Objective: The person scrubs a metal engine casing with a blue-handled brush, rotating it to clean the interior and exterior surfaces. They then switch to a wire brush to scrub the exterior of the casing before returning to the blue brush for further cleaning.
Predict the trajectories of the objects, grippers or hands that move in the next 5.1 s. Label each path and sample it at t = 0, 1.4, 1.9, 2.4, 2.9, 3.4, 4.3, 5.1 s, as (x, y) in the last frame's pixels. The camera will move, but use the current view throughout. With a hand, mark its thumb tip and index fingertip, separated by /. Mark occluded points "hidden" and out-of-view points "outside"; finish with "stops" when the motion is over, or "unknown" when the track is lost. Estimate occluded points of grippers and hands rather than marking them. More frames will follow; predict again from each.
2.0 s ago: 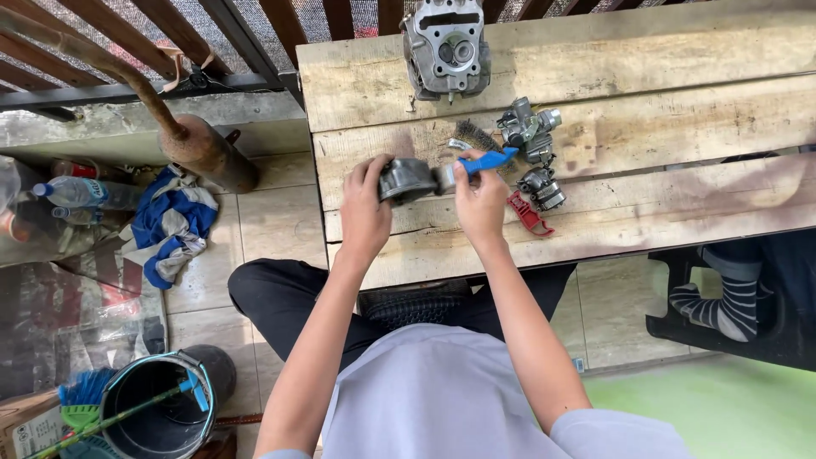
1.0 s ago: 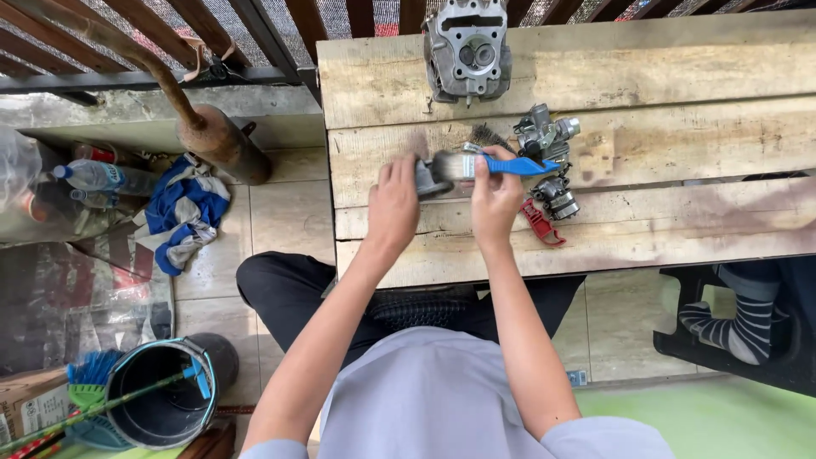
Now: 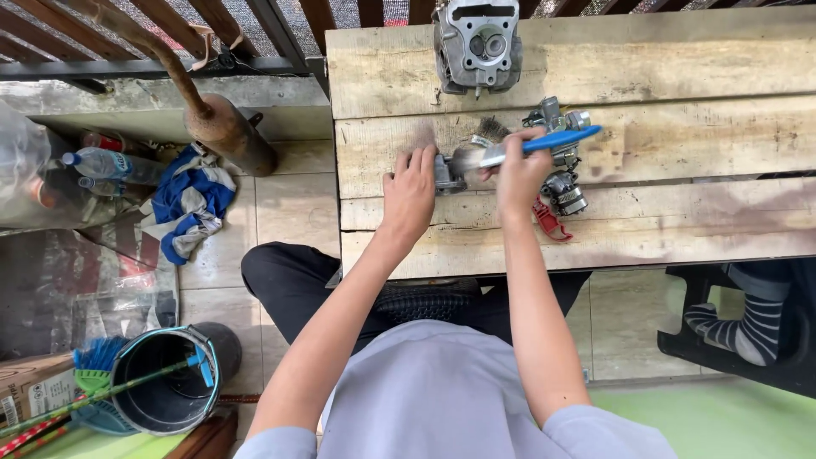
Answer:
gray metal engine cover: (445, 175) (450, 184) (447, 171) (432, 171) (429, 180) (397, 158) (400, 175) (396, 198)
blue-handled paintbrush: (525, 147) (509, 150) (530, 148) (517, 159) (491, 166) (465, 211) (479, 205) (474, 222)
left hand: (422, 170)/(431, 152) (428, 179)/(434, 159) (424, 176)/(431, 144) (406, 184)/(407, 156) (399, 183)/(414, 157) (384, 182)/(363, 155) (372, 180)/(361, 170) (415, 203)/(429, 199)
right hand: (513, 137)/(510, 141) (501, 142)/(495, 146) (520, 139)/(516, 144) (500, 145)/(497, 140) (471, 159)/(464, 153) (467, 199)/(452, 191) (465, 221)/(485, 216) (467, 224)/(474, 221)

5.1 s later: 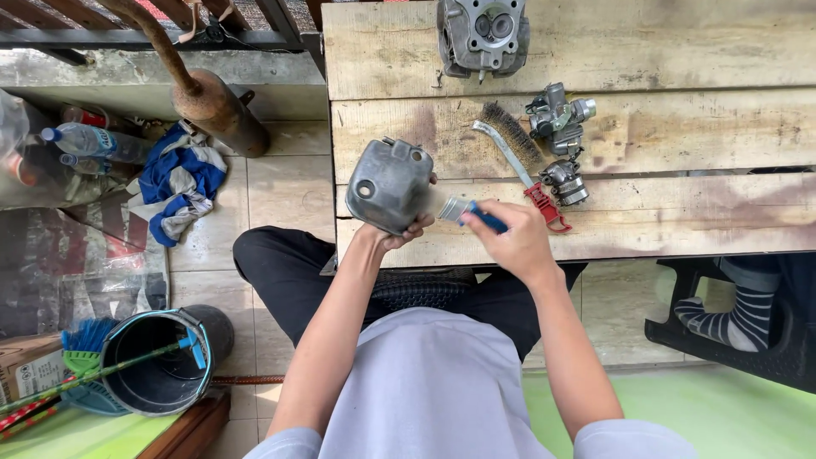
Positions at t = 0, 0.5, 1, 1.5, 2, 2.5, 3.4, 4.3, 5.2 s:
gray metal engine cover: (389, 186) (388, 189) (391, 189) (390, 181) (389, 177) (393, 180) (384, 177) (385, 174) (380, 163)
blue-handled paintbrush: (469, 213) (448, 205) (470, 167) (464, 188) (468, 182) (452, 197) (493, 170) (456, 202) (424, 215)
left hand: (408, 192)/(422, 188) (401, 191)/(412, 190) (401, 190)/(410, 191) (405, 186)/(410, 190) (406, 183)/(406, 190) (409, 183)/(407, 193) (409, 188)/(398, 204) (415, 188)/(409, 193) (407, 175)/(407, 178)
right hand: (463, 215)/(469, 211) (442, 209)/(459, 209) (462, 170)/(487, 176) (456, 194)/(476, 192) (463, 189)/(477, 186) (450, 204)/(468, 201) (504, 199)/(509, 173) (473, 208)/(472, 202) (405, 210)/(402, 205)

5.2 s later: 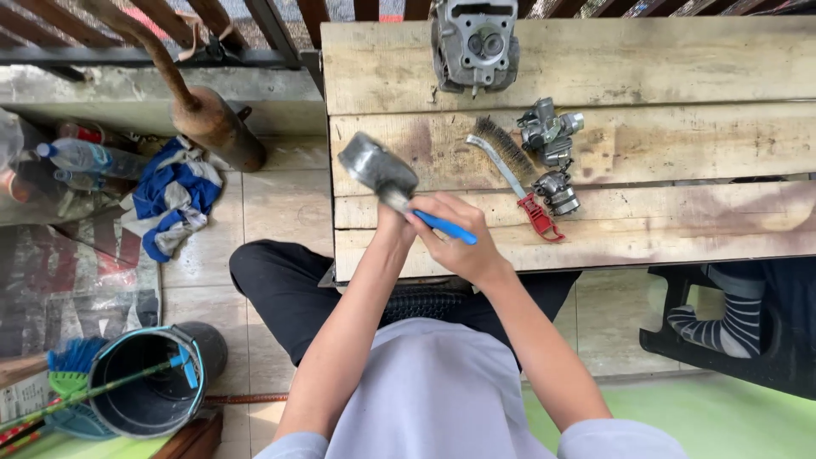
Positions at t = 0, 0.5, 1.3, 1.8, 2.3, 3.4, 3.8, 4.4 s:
gray metal engine cover: (377, 167) (360, 165) (370, 162) (367, 163) (370, 165) (368, 169) (365, 170) (406, 177)
blue-handled paintbrush: (426, 218) (479, 215) (444, 232) (456, 223) (455, 216) (484, 226) (553, 219) (494, 204)
left hand: (404, 179)/(404, 182) (392, 153)/(392, 165) (396, 159)/(414, 144) (391, 159)/(411, 144) (404, 158)/(421, 143) (386, 156)/(409, 146) (340, 153)/(321, 127) (386, 189)/(369, 145)
right hand: (407, 213)/(404, 208) (452, 206)/(451, 198) (414, 221)/(414, 216) (423, 218)/(423, 209) (425, 204)/(424, 195) (467, 215)/(469, 207) (545, 204)/(547, 195) (471, 190)/(473, 181)

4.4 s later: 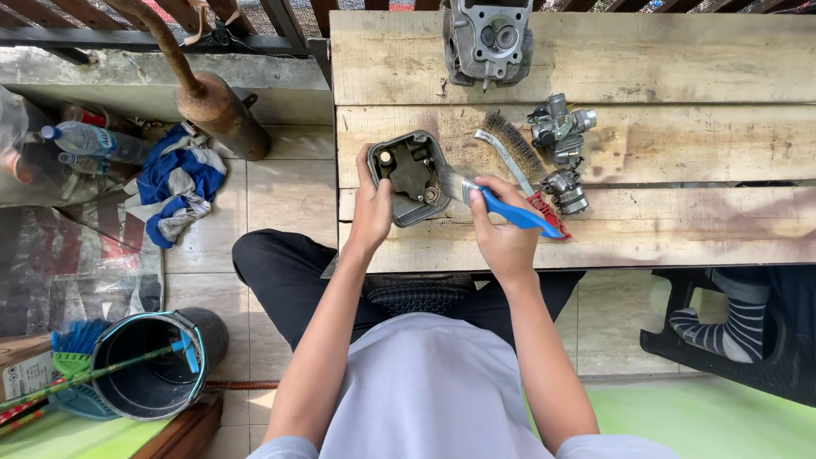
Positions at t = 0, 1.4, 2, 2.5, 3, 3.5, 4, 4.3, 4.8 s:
gray metal engine cover: (409, 177) (428, 195) (421, 188) (421, 189) (416, 186) (408, 184) (411, 181) (415, 179) (422, 185)
blue-handled paintbrush: (497, 207) (511, 180) (521, 192) (523, 176) (499, 208) (455, 196) (425, 200) (428, 197) (452, 201)
left hand: (389, 189)/(373, 144) (406, 204)/(395, 157) (398, 203)/(387, 155) (396, 203)/(388, 151) (393, 195)/(384, 151) (372, 176)/(374, 151) (373, 178)/(380, 153) (373, 179)/(377, 154) (385, 179)/(393, 154)
right hand: (475, 192)/(476, 182) (502, 164)/(497, 156) (512, 179)/(510, 168) (508, 166)/(508, 153) (487, 190)/(480, 179) (435, 192)/(429, 184) (406, 191)/(394, 186) (409, 190)/(398, 184) (437, 199)/(427, 196)

